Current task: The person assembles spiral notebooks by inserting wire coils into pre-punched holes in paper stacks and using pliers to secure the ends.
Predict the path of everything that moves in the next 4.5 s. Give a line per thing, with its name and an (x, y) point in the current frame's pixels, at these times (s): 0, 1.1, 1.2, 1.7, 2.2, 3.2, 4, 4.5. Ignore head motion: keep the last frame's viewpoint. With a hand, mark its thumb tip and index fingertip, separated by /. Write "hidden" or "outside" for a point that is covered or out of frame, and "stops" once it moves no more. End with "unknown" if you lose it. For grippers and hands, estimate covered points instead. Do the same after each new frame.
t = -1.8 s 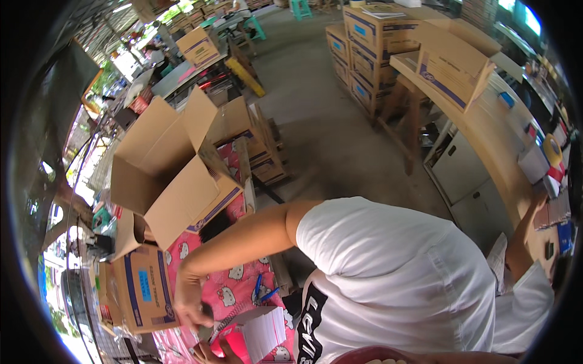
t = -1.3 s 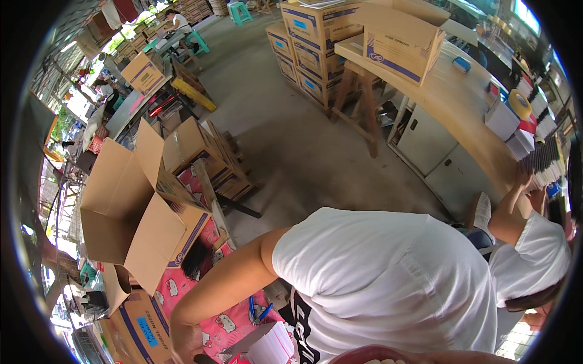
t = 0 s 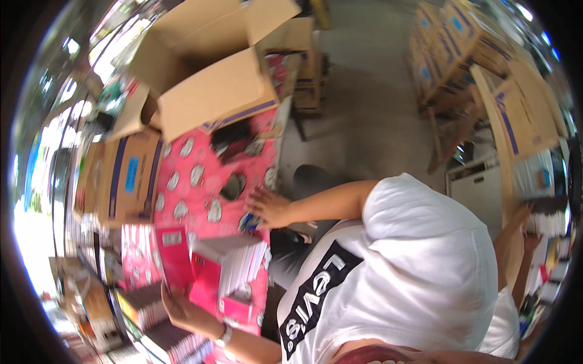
blue-handled pliers: (249, 221) (189, 302) (186, 300) (253, 224) (256, 218) stops
pink notebook: (174, 257) (160, 265) (157, 278) (238, 312) (240, 305) (231, 315) stops
pink notebook: hidden (200, 303) (200, 303) (200, 303) (200, 303) (200, 270) (196, 275) (189, 268)
black wire coil: hidden hidden hidden hidden hidden (230, 208) (232, 256) (213, 259)
left hand: (171, 290)/(165, 282) (171, 287)/(160, 281) (166, 303)/(156, 299) (216, 309)/(212, 306) (245, 304)/(224, 303) (218, 273)/(209, 263) (211, 277)/(199, 267) (184, 263)/(177, 254)
right hand: (259, 230)/(245, 204) (203, 287)/(191, 286) (206, 292)/(180, 280) (263, 219)/(244, 215) (241, 148)/(239, 140) (210, 210)/(206, 208) (195, 245)/(193, 248) (199, 269)/(187, 243)

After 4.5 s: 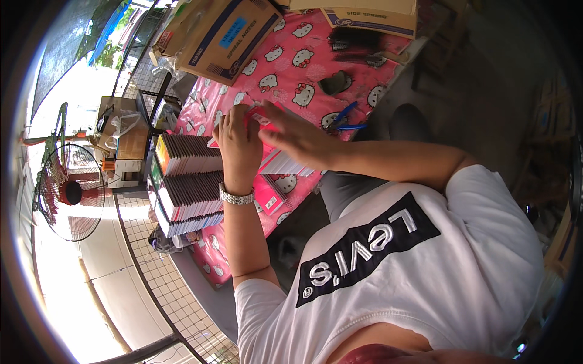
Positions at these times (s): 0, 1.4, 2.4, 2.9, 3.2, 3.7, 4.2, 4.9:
dark green rubber pad: (335, 83) hidden (259, 78) (262, 82) (259, 77) (261, 95) (242, 90) (253, 77)
pink notebook: (258, 123) (273, 120) (264, 129) (271, 122) (270, 122) (269, 125) (260, 123) (269, 113)
black wire coil: (287, 129) (286, 96) (289, 107) (289, 99) (291, 100) (276, 104) (256, 108) (265, 94)
left hand: (251, 120)/(249, 109) (262, 114)/(253, 106) (260, 128)/(245, 123) (267, 119)/(253, 115) (267, 118)/(252, 111) (248, 131)/(238, 124) (242, 127)/(235, 122) (241, 117)/(241, 113)
right hand: (268, 129)/(267, 102) (270, 106)/(260, 99) (253, 71)/(248, 83) (250, 78)/(251, 92) (260, 83)/(255, 92) (249, 98)/(241, 107) (230, 97)/(228, 105) (238, 86)/(240, 87)

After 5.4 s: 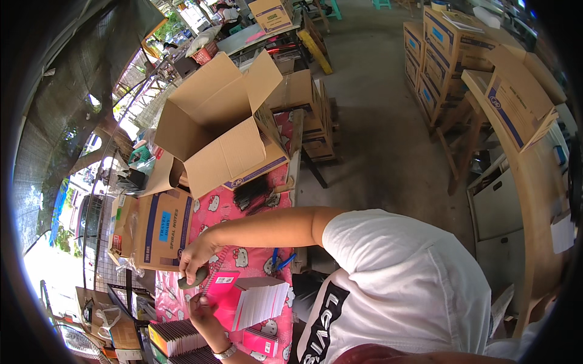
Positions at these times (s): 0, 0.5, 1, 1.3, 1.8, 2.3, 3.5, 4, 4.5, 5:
dark green rubber pad: (193, 278) (183, 277) (188, 277) (251, 246) (236, 261) (236, 261) (236, 261) (236, 261) (246, 248) (205, 292)
pink notebook: (219, 288) (217, 287) (216, 288) (213, 288) (213, 291) (216, 298) (214, 300) (220, 301) (214, 291) (218, 298)
black wire coil: (210, 275) (206, 279) (209, 274) (204, 280) (199, 294) (201, 300) (200, 301) (203, 291) (206, 281) (213, 290)
left hand: (205, 296)/(204, 297) (207, 301)/(203, 297) (206, 297)/(200, 292) (208, 302)/(205, 300) (211, 304)/(207, 301) (212, 306)/(209, 304) (210, 307)/(209, 308) (211, 309)/(208, 308) (211, 304)/(205, 301) (212, 307)/(208, 305)
right hand: (188, 283)/(189, 285) (171, 275)/(174, 286) (185, 274)/(186, 280) (258, 254)/(246, 239) (209, 297)/(205, 279) (207, 302)/(208, 288) (210, 302)/(204, 296) (208, 308)/(206, 297) (246, 249)/(241, 238) (209, 295)/(211, 291)

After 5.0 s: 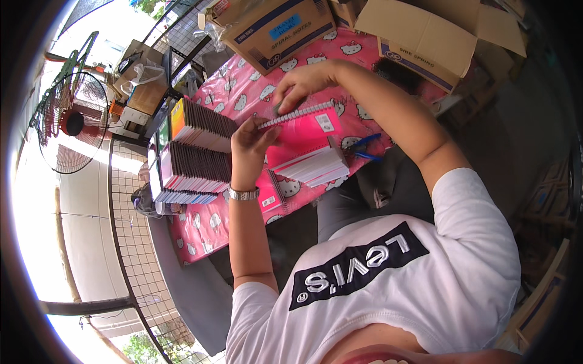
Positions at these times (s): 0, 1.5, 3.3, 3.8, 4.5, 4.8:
dark green rubber pad: (284, 108) (356, 109) (356, 109) (356, 109) hidden hidden
blue-handled pliers: (362, 148) (288, 142) (370, 150) stops
pink notebook: (301, 127) (290, 111) (278, 197) stops
pink notebook: hidden hidden (304, 131) (302, 130) (297, 121) (299, 124)
black wire coil: (296, 114) (286, 105) (286, 193) stops
black wire coil: hidden hidden (353, 104) (345, 126) (325, 105) (328, 107)
left hand: (277, 128)/(274, 123) (270, 133)/(270, 129) (301, 150)/(309, 140) (299, 148)/(309, 136) (298, 116)/(298, 106) (304, 117)/(302, 109)
right hand: (283, 114)/(287, 111) (293, 153)/(284, 127) (351, 116)/(343, 108) (340, 123)/(332, 127) (327, 99)/(304, 90) (331, 105)/(312, 100)

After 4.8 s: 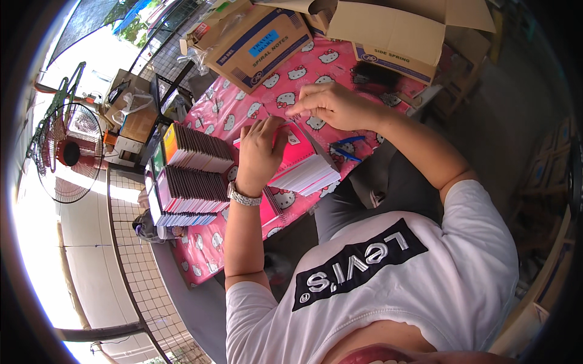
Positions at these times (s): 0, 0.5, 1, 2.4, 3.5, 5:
dark green rubber pad: hidden hidden (337, 112) (348, 113) (348, 113) (291, 101)
black wire coil: (305, 118) (300, 134) (328, 134) (323, 113) (323, 117) (309, 112)
left hand: (285, 130)/(282, 124) (293, 143)/(287, 131) (281, 143)/(267, 135) (275, 139)/(266, 130) (276, 141)/(266, 129) (274, 138)/(259, 139)
right hand: (307, 115)/(289, 113) (302, 138)/(292, 123) (342, 121)/(335, 114) (301, 110)/(313, 104) (299, 86)/(304, 96) (293, 92)/(278, 108)

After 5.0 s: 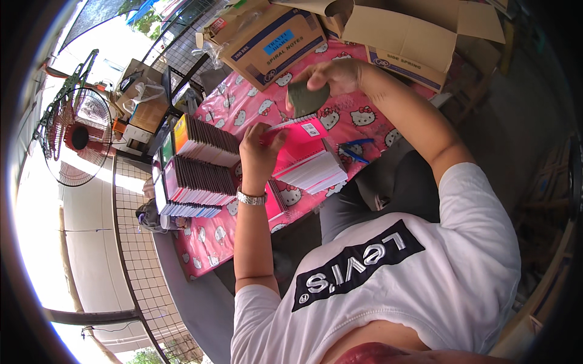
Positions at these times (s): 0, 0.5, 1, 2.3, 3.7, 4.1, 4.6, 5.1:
dark green rubber pad: (308, 96) (315, 108) (314, 101) (317, 107) (290, 121) (284, 119) (291, 105) (359, 111)
pink notebook: (296, 134) (300, 133) (302, 130) (304, 138) (299, 143) (299, 139) (297, 136) (292, 121)
black wire coil: (323, 110) (331, 110) (334, 108) (331, 118) (301, 128) (297, 125) (292, 122) (284, 107)
left hand: (287, 134)/(272, 134) (298, 131)/(274, 134) (296, 129)/(276, 123) (305, 133)/(295, 123) (285, 142)/(272, 137) (281, 138)/(272, 137) (277, 135)/(268, 133) (267, 132)/(264, 133)
right hand: (309, 89)/(293, 105) (311, 113)/(302, 118) (307, 93)/(299, 100) (315, 103)/(297, 109) (287, 116)/(280, 122) (276, 117)/(270, 122) (293, 115)/(299, 110) (356, 157)/(355, 138)

